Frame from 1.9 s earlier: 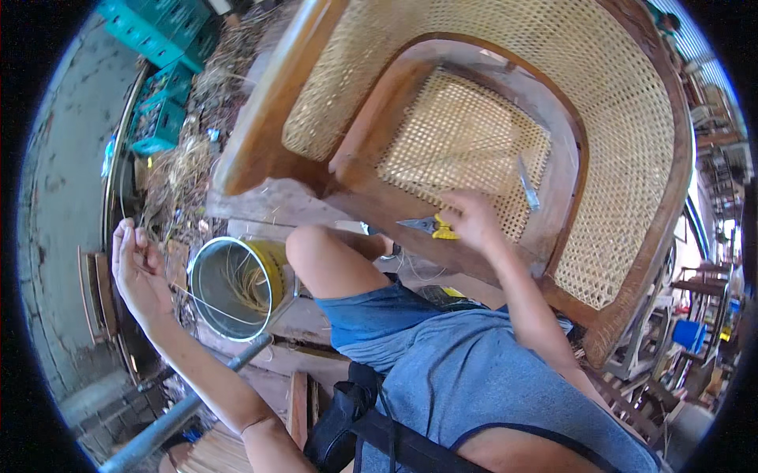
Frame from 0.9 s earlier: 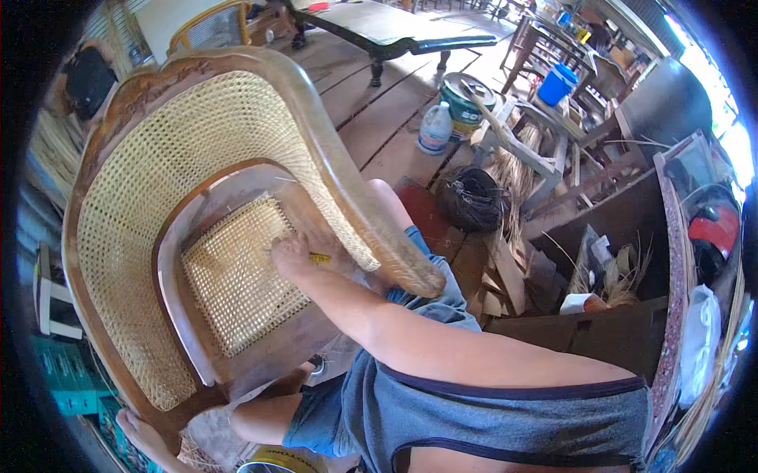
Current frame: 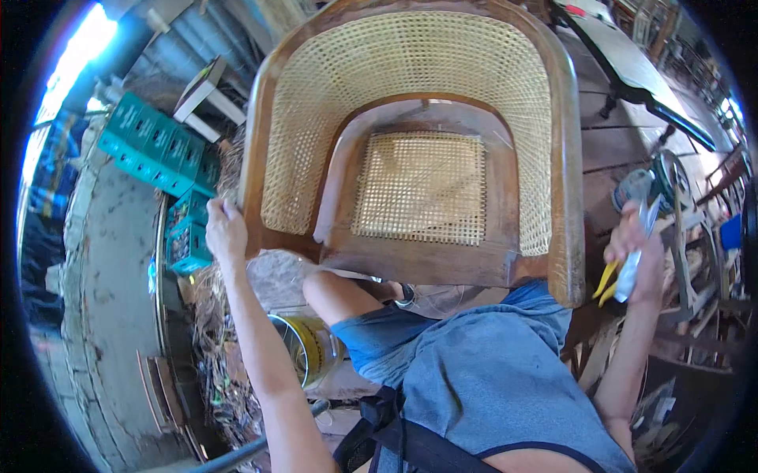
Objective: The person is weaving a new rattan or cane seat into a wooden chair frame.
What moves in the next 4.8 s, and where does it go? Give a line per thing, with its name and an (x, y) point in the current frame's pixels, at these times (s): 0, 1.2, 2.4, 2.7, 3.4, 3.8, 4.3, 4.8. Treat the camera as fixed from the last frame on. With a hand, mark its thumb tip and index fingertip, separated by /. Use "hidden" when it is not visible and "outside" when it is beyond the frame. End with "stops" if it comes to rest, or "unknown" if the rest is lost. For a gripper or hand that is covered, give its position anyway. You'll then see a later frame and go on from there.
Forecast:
wooden armchair with cane weave: (420, 148) (362, 116) (343, 129) (350, 137) (346, 156) (348, 175) (343, 165) (349, 168)
yellow-handled snips: (611, 277) hidden hidden hidden (501, 173) (493, 178) (492, 185) (501, 187)
small metal weaving tool with light blue handle: (634, 254) hidden hidden hidden (491, 144) (482, 148) (480, 156) (482, 158)
long thin cane strand: hidden hidden hidden (313, 316) (331, 355) (235, 352) hidden hidden
left hand: (225, 200)/(223, 202) (241, 213)/(240, 239) (250, 228)/(253, 235) (296, 268)/(292, 267) (286, 303)/(292, 308) (188, 388)/(170, 372) (237, 255)/(236, 255) (240, 265)/(239, 265)
right hand: (639, 220)/(623, 207) (505, 93)/(509, 58) outside outside (492, 147)/(492, 148) (486, 157)/(487, 156) (487, 159)/(488, 156) (490, 165)/(488, 161)

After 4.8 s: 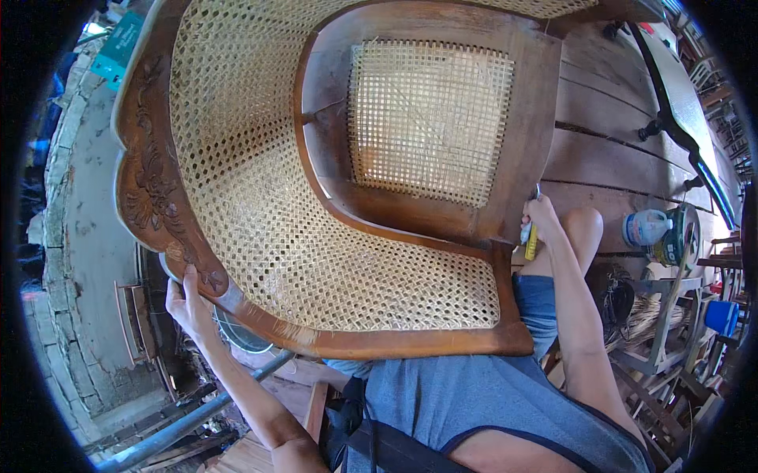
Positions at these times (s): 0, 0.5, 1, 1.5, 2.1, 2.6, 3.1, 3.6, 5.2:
wooden armchair with cane weave: (355, 160) (321, 189) stops
yellow-handled snips: (531, 240) (601, 307) (552, 358) hidden hidden (537, 316) stops
small metal weaving tool with light blue handle: (531, 215) (600, 279) (535, 322) (531, 282) (522, 293) (536, 267) (478, 237) (411, 139) (379, 184)
long thin cane strand: hidden hidden (460, 208) (414, 242) (418, 236) (416, 235) (300, 292) (267, 269) (361, 189)
left hand: (188, 269)/(189, 264) (147, 274)/(138, 256) (418, 242)/(437, 217) (361, 268)/(366, 268) (361, 257)/(362, 258) (355, 259)/(358, 260) (387, 252)/(391, 245) (364, 178)/(364, 161) (352, 185)/(350, 188)
right hand: (527, 205)/(527, 200) (597, 262)/(591, 245) (531, 335)/(527, 305) (534, 296)/(532, 266) (522, 295)/(526, 289) (528, 282)/(530, 282) (478, 235)/(467, 223) (397, 149)/(412, 154) (379, 194)/(388, 194)

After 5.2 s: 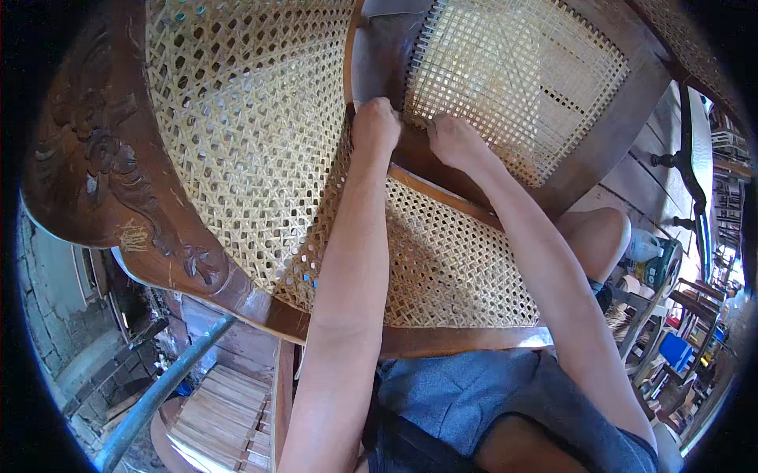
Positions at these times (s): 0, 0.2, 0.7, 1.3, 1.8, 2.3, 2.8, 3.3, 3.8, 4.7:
small metal weaving tool with light blue handle: (434, 124) (437, 132) (444, 149) (471, 144) (497, 140) (436, 125) (432, 121) (452, 140) (436, 124) (440, 123)
long thin cane strand: (405, 122) (306, 346) (313, 306) (316, 292) (323, 240) (319, 256) (319, 261) (318, 267) (308, 272) (315, 257)
left hand: (395, 113)/(391, 115) (389, 110)/(390, 113) (394, 116)/(395, 116) (398, 112)/(399, 114) (450, 113)/(451, 109) (411, 115)/(404, 115) (415, 113)/(407, 111) (419, 115)/(412, 113) (421, 108)/(423, 104) (410, 117)/(407, 114)
right hand: (432, 137)/(440, 139) (431, 134)/(436, 135) (432, 132)/(437, 137) (427, 121)/(432, 125) (470, 108)/(483, 121) (442, 133)/(446, 132) (438, 125)/(442, 123) (443, 123)/(449, 131) (444, 138)/(447, 141) (445, 125)/(450, 124)

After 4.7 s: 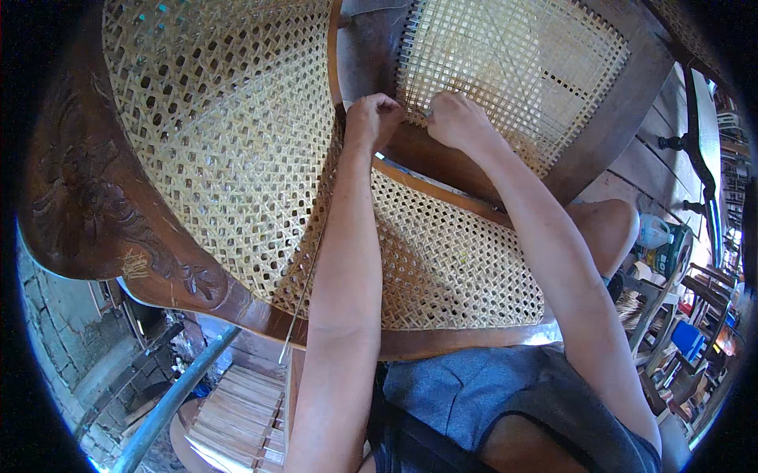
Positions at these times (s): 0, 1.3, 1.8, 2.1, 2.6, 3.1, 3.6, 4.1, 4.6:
small metal weaving tool with light blue handle: (431, 116) (436, 119) (431, 114) (428, 112) (468, 94) (458, 90) (446, 122) stops
long thin cane strand: (315, 260) (306, 287) (303, 282) (313, 236) (303, 297) (301, 313) (310, 301) (304, 311) (319, 293)
left hand: (400, 111)/(398, 109) (398, 109)/(394, 106) (411, 116)/(403, 111) (406, 115)/(399, 110) (403, 107)/(399, 107) (439, 101)/(441, 99) (409, 103)/(400, 106) stops
right hand: (437, 118)/(442, 116) (442, 116)/(441, 116) (427, 107)/(428, 110) (436, 124)/(442, 124) (470, 106)/(473, 98) (447, 101)/(464, 104) (445, 121)/(452, 124) (437, 112)/(444, 112) (442, 120)/(449, 131)

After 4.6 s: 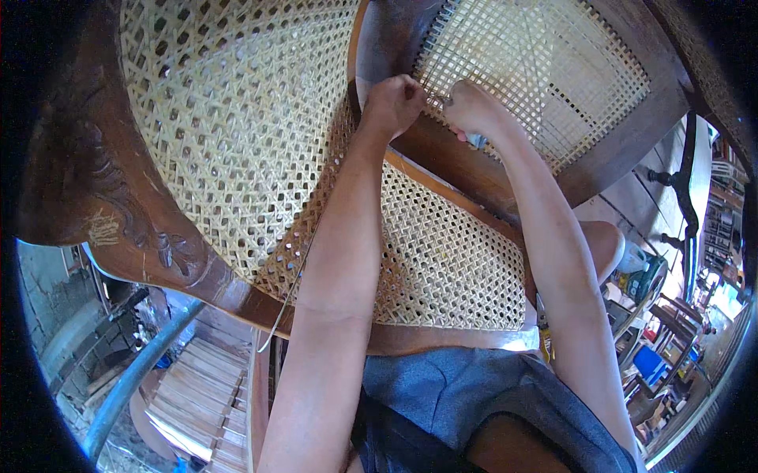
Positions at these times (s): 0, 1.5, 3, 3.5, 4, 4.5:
small metal weaving tool with light blue handle: (462, 123) (443, 91) (583, 89) (639, 101) (666, 113) hidden
long thin cane strand: (298, 272) (308, 238) (451, 90) (524, 91) (378, 114) (382, 124)
left hand: (423, 94)/(417, 91) (427, 101)/(425, 95) (376, 101)/(371, 108) (406, 95)/(393, 93) (555, 90)/(556, 90) (669, 180)/(669, 178)
right hand: (456, 114)/(461, 127) (450, 107)/(456, 102) (578, 100)/(583, 102) (628, 93)/(632, 94) (649, 97)/(649, 101) (578, 101)/(569, 101)

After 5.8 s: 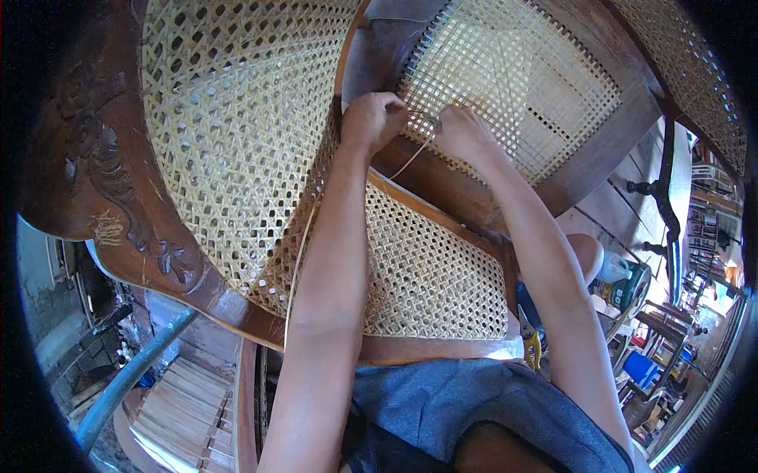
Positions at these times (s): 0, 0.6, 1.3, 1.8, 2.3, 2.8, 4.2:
small metal weaving tool with light blue handle: (436, 123) (463, 138) (458, 144) (489, 141) (443, 122) (457, 146) (457, 129)
long thin cane strand: (317, 207) (316, 206) (318, 205) (329, 169) (310, 202) (302, 207) (302, 199)
left hand: (408, 114)/(400, 109) (401, 112)/(397, 106) (414, 118)/(413, 115) (452, 122)/(454, 114) (422, 113)/(417, 112) stops
right hand: (443, 135)/(449, 130) (448, 127)/(456, 135) (446, 136)/(449, 142) (479, 122)/(490, 143) (449, 132)/(455, 136) (450, 131)/(453, 138) (464, 136)/(467, 143)

